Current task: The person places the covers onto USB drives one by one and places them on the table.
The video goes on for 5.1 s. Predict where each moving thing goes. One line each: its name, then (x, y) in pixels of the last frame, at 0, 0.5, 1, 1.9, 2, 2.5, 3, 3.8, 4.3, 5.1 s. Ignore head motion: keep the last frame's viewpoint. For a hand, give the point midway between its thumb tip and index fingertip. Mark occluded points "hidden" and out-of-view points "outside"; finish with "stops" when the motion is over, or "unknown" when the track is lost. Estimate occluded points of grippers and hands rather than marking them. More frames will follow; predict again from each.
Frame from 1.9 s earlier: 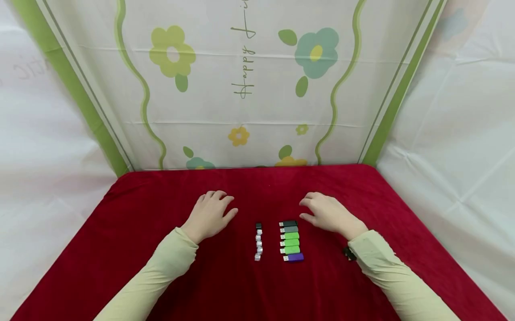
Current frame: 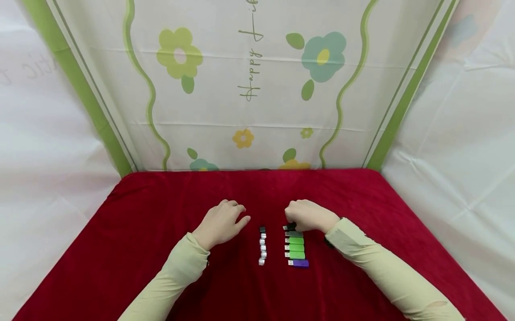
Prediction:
black USB drive: (291, 227) (291, 225) (297, 213) (302, 217) (302, 218) (301, 220) (300, 220) (299, 221) (294, 214) (291, 213)
black USB cap: (262, 229) (262, 229) (262, 229) (262, 229) (262, 229) (264, 230) (264, 230) (260, 224) (261, 214) (268, 214)
left hand: (247, 217) (246, 219) (245, 221) (256, 228) (258, 229) (261, 233) (263, 236) (260, 230) (263, 220) (271, 220)
right hand: (299, 224) (297, 224) (303, 219) (311, 221) (310, 222) (309, 223) (309, 223) (307, 224) (301, 217) (295, 216)

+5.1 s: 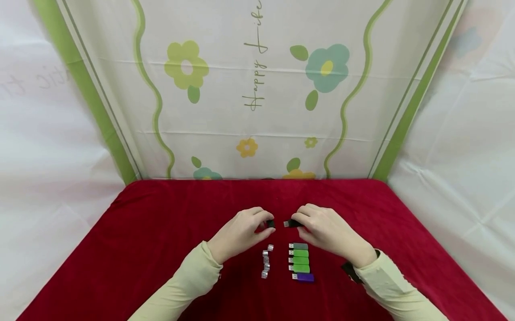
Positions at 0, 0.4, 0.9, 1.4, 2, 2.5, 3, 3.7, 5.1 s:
black USB drive: (294, 223) (292, 224) (290, 227) (289, 230) (287, 228) (286, 229) stops
black USB cap: (270, 223) (273, 225) (275, 229) (276, 231) (274, 228) (276, 229) stops
left hand: (273, 230) (276, 233) (278, 235) (279, 237) (279, 235) (277, 235) (275, 237) stops
right hand: (298, 226) (297, 227) (294, 229) (293, 232) stops

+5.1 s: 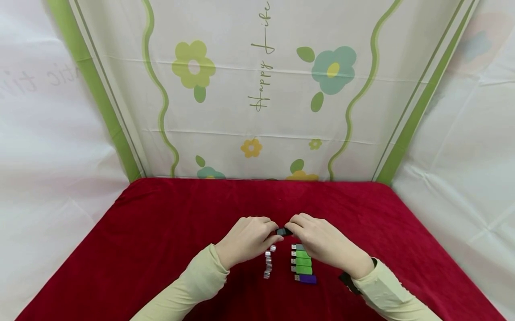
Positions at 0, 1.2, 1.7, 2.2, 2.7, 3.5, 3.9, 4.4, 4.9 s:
gray USB drive: (299, 247) (299, 247) (299, 247) (300, 246) (299, 246) (299, 245) (298, 244) (299, 235) (297, 237)
left hand: (278, 240) (270, 243) (270, 244) (271, 247) (270, 247) (269, 249) (268, 250) (269, 250) (262, 251)
right hand: (296, 234) (292, 230) (298, 234) (307, 249) (308, 248) (306, 241) stops

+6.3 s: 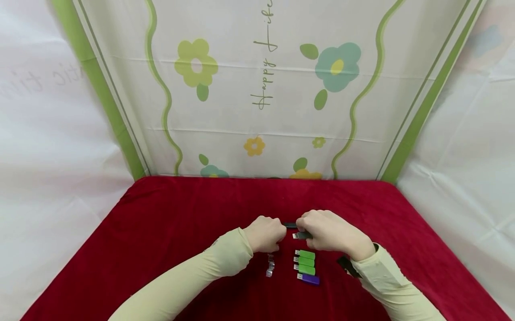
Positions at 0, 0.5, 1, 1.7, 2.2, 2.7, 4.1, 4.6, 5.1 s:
gray USB drive: (303, 235) (304, 235) (305, 234) (293, 222) (292, 223) (292, 225) (286, 228) stops
clear USB cap: hidden hidden hidden (263, 224) (265, 221) (267, 223) (271, 228) (273, 227) (275, 227)
left hand: (276, 247) (276, 247) (277, 248) (265, 232) (267, 227) (269, 228) (272, 233) stops
right hand: (311, 240) (312, 239) (313, 239) (295, 226) (294, 228) (294, 229) (290, 232) stops

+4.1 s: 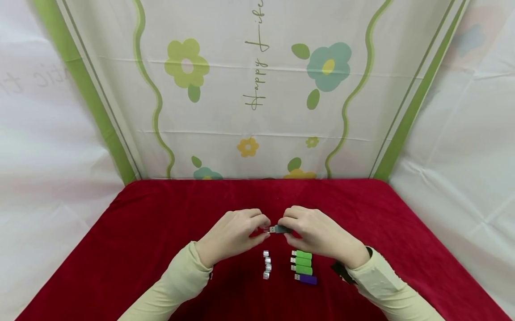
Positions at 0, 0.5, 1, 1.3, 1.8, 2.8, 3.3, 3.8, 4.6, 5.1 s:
clear USB cap: (266, 229) (268, 228) (270, 228) (269, 227) (270, 232) (281, 229) (281, 232) stops
left hand: (267, 234) (268, 232) (268, 234) (267, 236) (266, 240) (259, 238) (257, 236) (259, 240) (258, 247) (257, 249)
right hand: (285, 233) (284, 233) (283, 233) (281, 234) (281, 236) (295, 234) (296, 235) (303, 235) (307, 254) (309, 250)

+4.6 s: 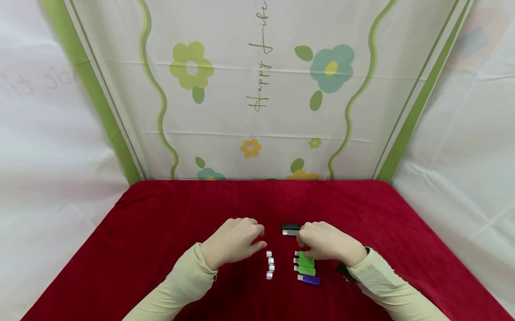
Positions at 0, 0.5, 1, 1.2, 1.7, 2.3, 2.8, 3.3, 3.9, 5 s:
green USB drive: (303, 254) (303, 254) (303, 252) (303, 252) (304, 253) (305, 248) (306, 240) (305, 236) stops
left hand: (261, 246) (260, 249) (259, 250) (259, 251) (259, 252) (259, 253) (260, 254) (259, 254) (258, 253) (266, 257)
right hand: (309, 254) (311, 250) (312, 249) (312, 249) (313, 251) (316, 250) (316, 244) stops

